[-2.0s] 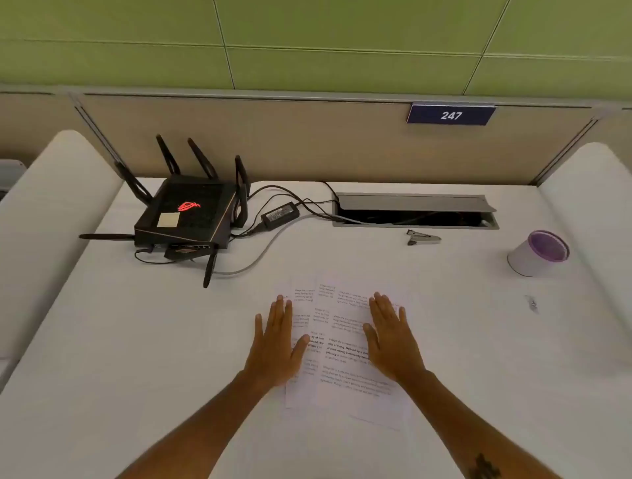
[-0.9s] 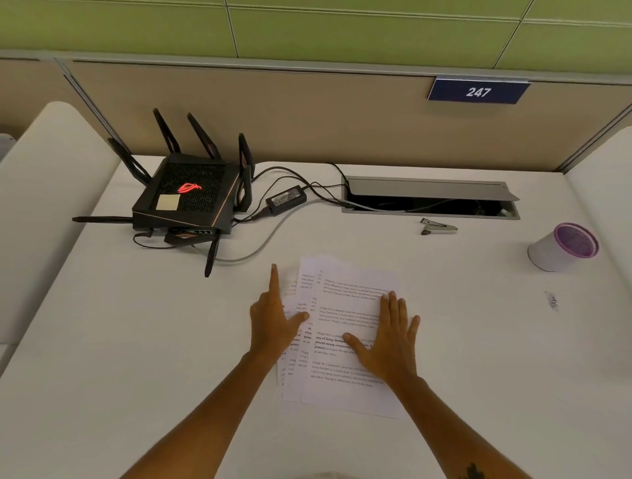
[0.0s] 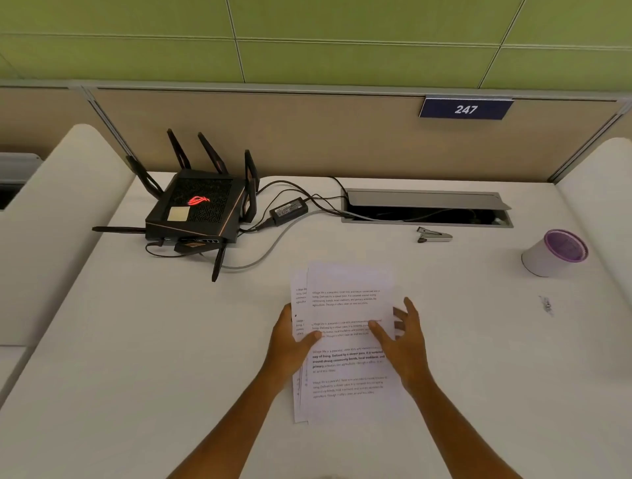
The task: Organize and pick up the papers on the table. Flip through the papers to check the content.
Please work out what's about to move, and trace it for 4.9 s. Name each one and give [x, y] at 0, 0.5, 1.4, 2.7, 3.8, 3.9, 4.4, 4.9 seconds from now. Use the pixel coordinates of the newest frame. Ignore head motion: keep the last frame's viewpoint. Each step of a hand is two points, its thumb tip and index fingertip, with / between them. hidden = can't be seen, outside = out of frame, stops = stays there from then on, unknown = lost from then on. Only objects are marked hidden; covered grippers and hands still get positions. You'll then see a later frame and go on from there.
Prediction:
stack of printed papers: [346, 343] [347, 326] [350, 306] [340, 317] [329, 313] [324, 306] [340, 303] [352, 286]
left hand: [320, 330]/[307, 305] [322, 310]/[314, 290] [325, 308]/[312, 291] [283, 311]/[279, 302] [275, 319]/[274, 316] [271, 317]/[268, 314] [299, 337]/[287, 323] [323, 286]/[315, 272]
right hand: [371, 323]/[403, 300] [371, 309]/[381, 298] [372, 309]/[381, 290] [404, 307]/[399, 300] [390, 328]/[389, 320] [391, 327]/[389, 317] [365, 317]/[372, 299] [383, 299]/[385, 285]

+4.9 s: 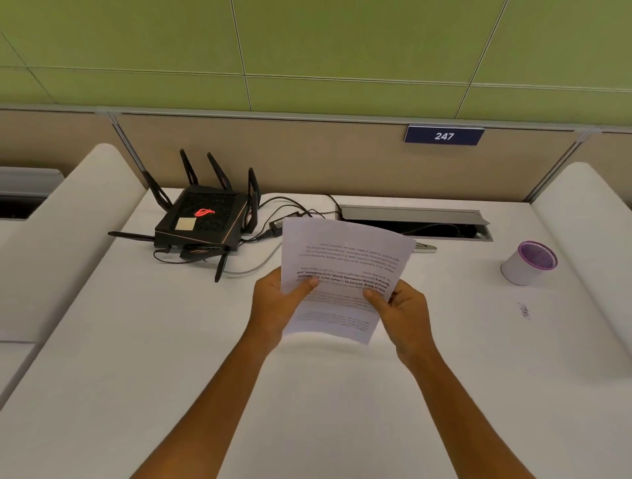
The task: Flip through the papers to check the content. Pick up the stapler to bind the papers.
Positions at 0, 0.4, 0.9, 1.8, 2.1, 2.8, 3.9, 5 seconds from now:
stack of printed papers: [341, 279] [344, 305] [320, 300] [333, 313] [332, 303] [332, 316] [360, 344] [339, 336]
left hand: [315, 279]/[308, 266] [317, 305]/[311, 295] [300, 306]/[296, 305] [273, 318]/[271, 303] [283, 306]/[277, 299] [290, 325]/[283, 319] [331, 299]/[336, 301] [319, 300]/[324, 302]
right hand: [368, 292]/[370, 280] [368, 314]/[367, 307] [359, 330]/[360, 319] [385, 305]/[382, 300] [390, 305]/[385, 297] [382, 315]/[382, 309] [362, 293]/[361, 288] [407, 255]/[411, 239]

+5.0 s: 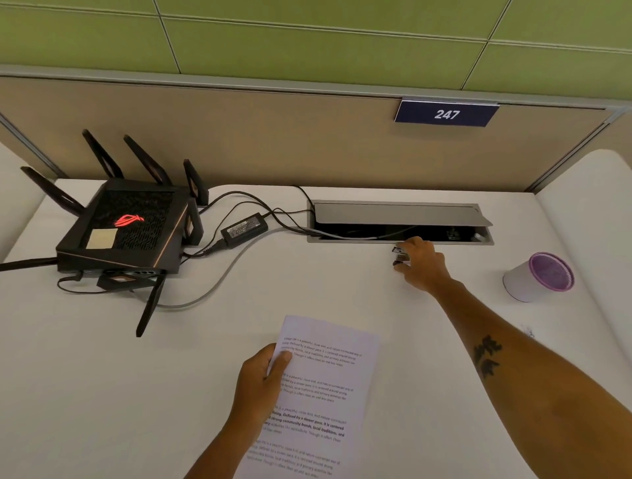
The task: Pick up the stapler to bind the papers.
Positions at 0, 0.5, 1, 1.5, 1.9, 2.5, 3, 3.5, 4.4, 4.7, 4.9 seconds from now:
stack of printed papers: [311, 400] [311, 401] [305, 439] [300, 478] outside outside outside outside outside outside outside
small metal stapler: [405, 256] [392, 272] [332, 336] [308, 390] [298, 412] [296, 418] [291, 427] [288, 427] [301, 402] [313, 381] [330, 439]
left hand: [284, 349]/[292, 349] [287, 349]/[294, 346] [288, 372]/[291, 377] [287, 399]/[288, 399] [283, 404]/[284, 405] [281, 410]/[285, 407] [298, 418]/[290, 386] [308, 407]/[303, 402] [290, 408]/[285, 368] [266, 390]/[271, 387] [256, 383]/[263, 381]
right hand: [395, 267]/[401, 246] [382, 277]/[383, 265] [323, 342]/[315, 318] [304, 389]/[293, 353] [299, 410]/[290, 372] [298, 413]/[292, 378] [298, 414]/[296, 390] [314, 390]/[309, 389] [309, 392]/[297, 361] [313, 370]/[305, 328] [317, 408]/[310, 385]

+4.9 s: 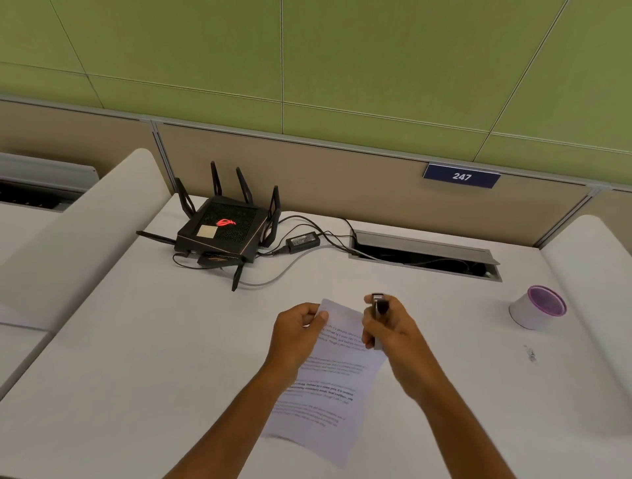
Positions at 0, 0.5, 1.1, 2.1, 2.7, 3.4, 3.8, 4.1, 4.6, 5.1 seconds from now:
stack of printed papers: [324, 380] [349, 374] [321, 363] [341, 320] [346, 344] [341, 317] [333, 304] stops
small metal stapler: [379, 311] [364, 334] [417, 329] [378, 343] [420, 344] [391, 318] [379, 307] [375, 305] [379, 302] [411, 292]
left hand: [324, 309]/[328, 311] [347, 308]/[346, 294] [371, 344]/[354, 303] [354, 368]/[359, 334] [332, 335]/[320, 300] [326, 299]/[312, 269] [321, 289]/[306, 264] [319, 289]/[303, 266] [318, 288]/[304, 268] [336, 320]/[322, 290]
right hand: [365, 319]/[362, 305] [338, 333]/[348, 309] [384, 318]/[377, 309] [353, 326]/[347, 307] [396, 333]/[399, 326] [373, 315]/[379, 313] [365, 304]/[369, 304] [365, 302]/[368, 302] [367, 302]/[372, 298] [410, 299]/[409, 287]

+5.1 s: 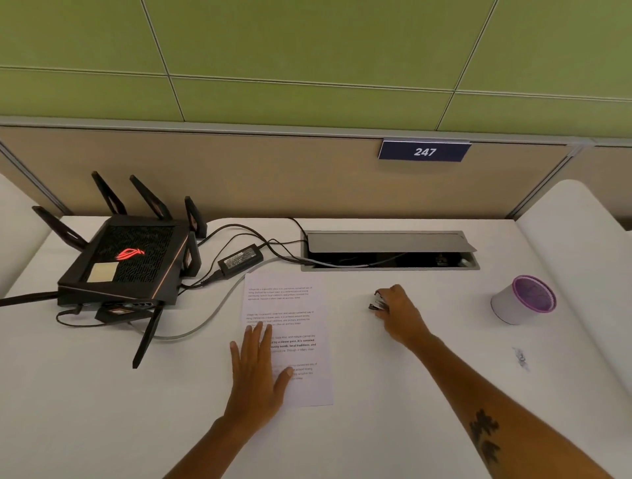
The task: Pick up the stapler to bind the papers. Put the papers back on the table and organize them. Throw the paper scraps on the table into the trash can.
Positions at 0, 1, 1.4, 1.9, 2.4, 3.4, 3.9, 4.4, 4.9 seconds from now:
small metal stapler: [380, 303] [402, 287] stops
left hand: [290, 365]/[268, 327] [312, 388]/[289, 347] [339, 400]/[312, 358] [358, 421]/[333, 372] [384, 423]/[357, 371] [446, 409]/[420, 369] stops
right hand: [379, 314]/[377, 298] [400, 316]/[409, 284] [422, 369]/[433, 334] [446, 402]/[457, 364] [491, 411]/[505, 376] [523, 379]/[526, 340] [518, 394]/[547, 365] [515, 372]/[530, 343] [533, 374]/[515, 363]

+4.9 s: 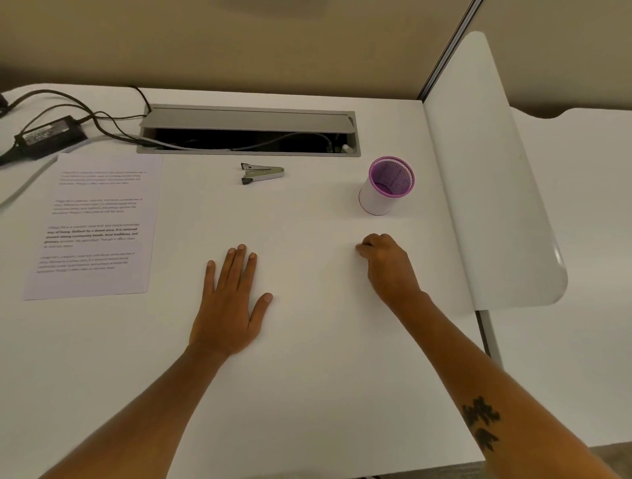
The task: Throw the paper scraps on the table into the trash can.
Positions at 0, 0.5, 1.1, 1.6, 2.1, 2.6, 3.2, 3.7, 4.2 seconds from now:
small bunch of paper scraps: [362, 247] [367, 244] [409, 188] [400, 170] hidden hidden hidden hidden hidden
right hand: [380, 263]/[366, 253] [378, 253]/[369, 245] [415, 194]/[411, 188] [410, 170]/[404, 167] [408, 179]/[406, 174] [358, 275]/[390, 251] [347, 272]/[374, 246] [356, 253]/[360, 242] [358, 249]/[360, 247]

